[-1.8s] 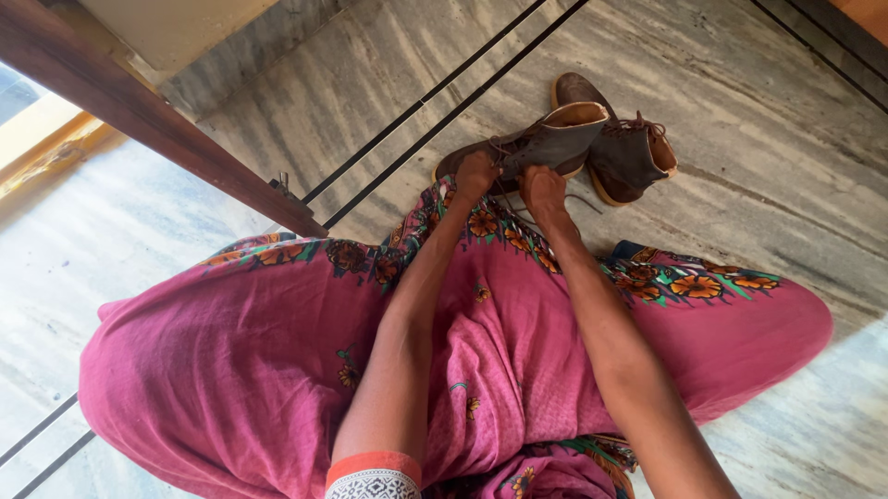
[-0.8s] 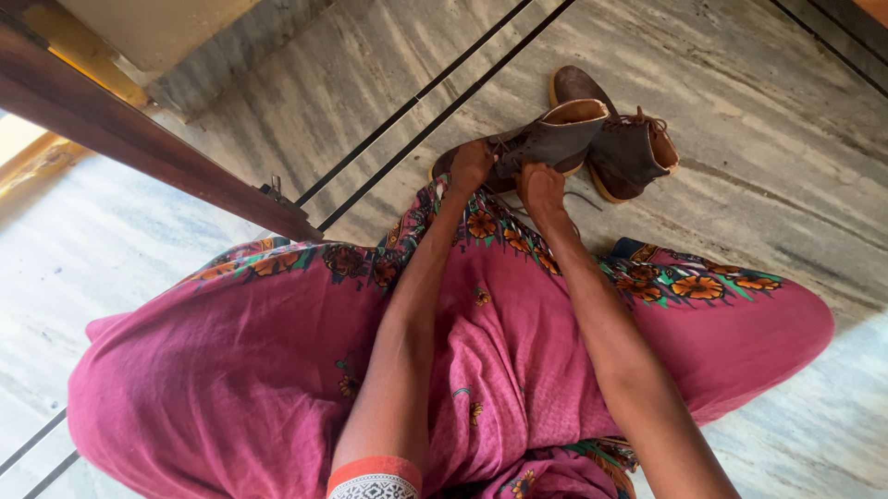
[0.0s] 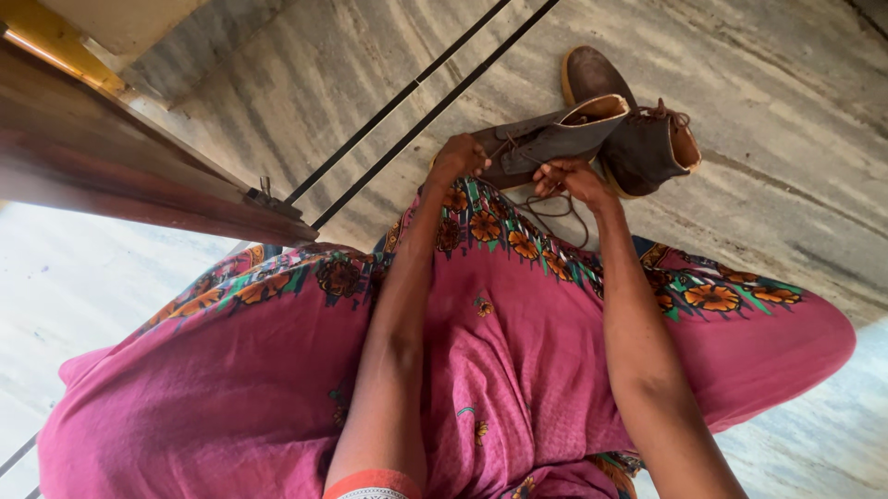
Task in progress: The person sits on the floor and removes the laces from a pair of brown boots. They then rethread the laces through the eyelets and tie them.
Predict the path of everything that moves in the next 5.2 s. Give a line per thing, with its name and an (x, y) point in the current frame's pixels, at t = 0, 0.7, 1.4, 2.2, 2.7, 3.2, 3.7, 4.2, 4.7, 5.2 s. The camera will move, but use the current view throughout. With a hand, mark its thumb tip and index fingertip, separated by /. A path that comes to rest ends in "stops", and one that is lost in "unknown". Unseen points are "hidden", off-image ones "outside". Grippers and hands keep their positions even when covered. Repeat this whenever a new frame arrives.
brown leather boot: (544, 144) (541, 146) (543, 145) (544, 147) (542, 165) (538, 169) (542, 162) (546, 157) (545, 156) (540, 168)
brown bootlace: (538, 204) (536, 206) (534, 199) (538, 202) (542, 215) (537, 219) (527, 206) (515, 181) (515, 186) (526, 203)
left hand: (488, 163)/(481, 166) (481, 179)/(471, 182) (500, 144)/(490, 141) (495, 150)/(489, 155) (484, 167)/(484, 172) (474, 180)/(470, 185) (471, 180)/(466, 186) (491, 142)/(490, 142) (519, 143)/(499, 146) (510, 151)/(504, 152)
right hand: (545, 165)/(538, 179) (539, 172)/(536, 184) (518, 173)/(524, 184) (526, 184)/(534, 187) (536, 198)/(546, 199) (534, 203)/(540, 205) (525, 214)/(527, 211) (514, 216)/(504, 214) (509, 205)/(509, 200) (518, 147)/(521, 148)

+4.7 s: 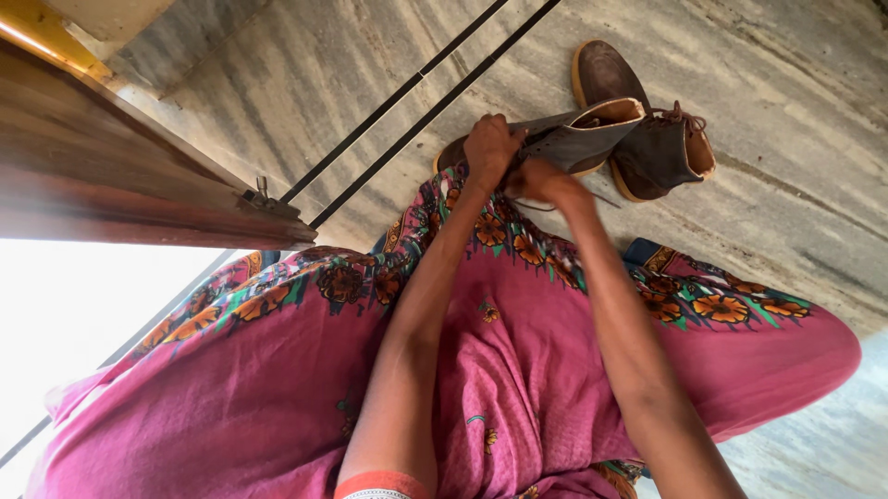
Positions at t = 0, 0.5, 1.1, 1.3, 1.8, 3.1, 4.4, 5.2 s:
brown leather boot: (554, 144) (548, 156) (546, 158) (547, 159) (549, 162) (537, 149) (546, 169) (538, 153)
brown bootlace: (519, 173) (529, 191) (524, 190) (522, 180) (528, 146) (525, 135) (529, 104) (529, 96)
left hand: (526, 128)/(504, 130) (514, 135)/(508, 135) (506, 141)/(507, 138) (502, 137)/(502, 133) (522, 126)/(528, 116) (512, 7)/(516, 55) (528, 59)/(536, 59) outside
right hand: (511, 193)/(511, 188) (524, 132)/(527, 133) (528, 129)/(529, 130) (526, 133)/(532, 131) (554, 128)/(554, 125) (549, 145)/(552, 139) (531, 122)/(526, 127) (546, 153)/(546, 154)

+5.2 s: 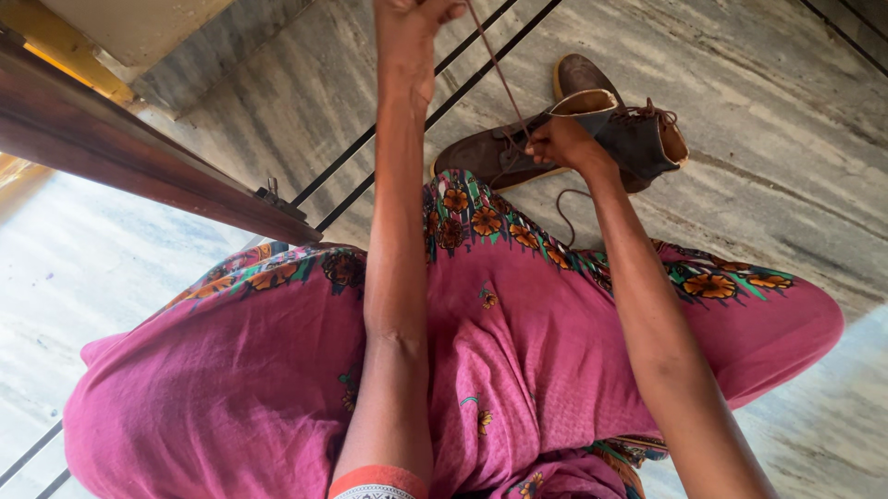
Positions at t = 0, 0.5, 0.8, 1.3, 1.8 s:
brown bootlace: (508, 90) (496, 113) (491, 125) (514, 143) (517, 148)
right hand: (531, 150)/(532, 152) (528, 130)/(522, 117) (538, 153)/(530, 130) (535, 146)/(533, 140) (533, 151)/(533, 143)

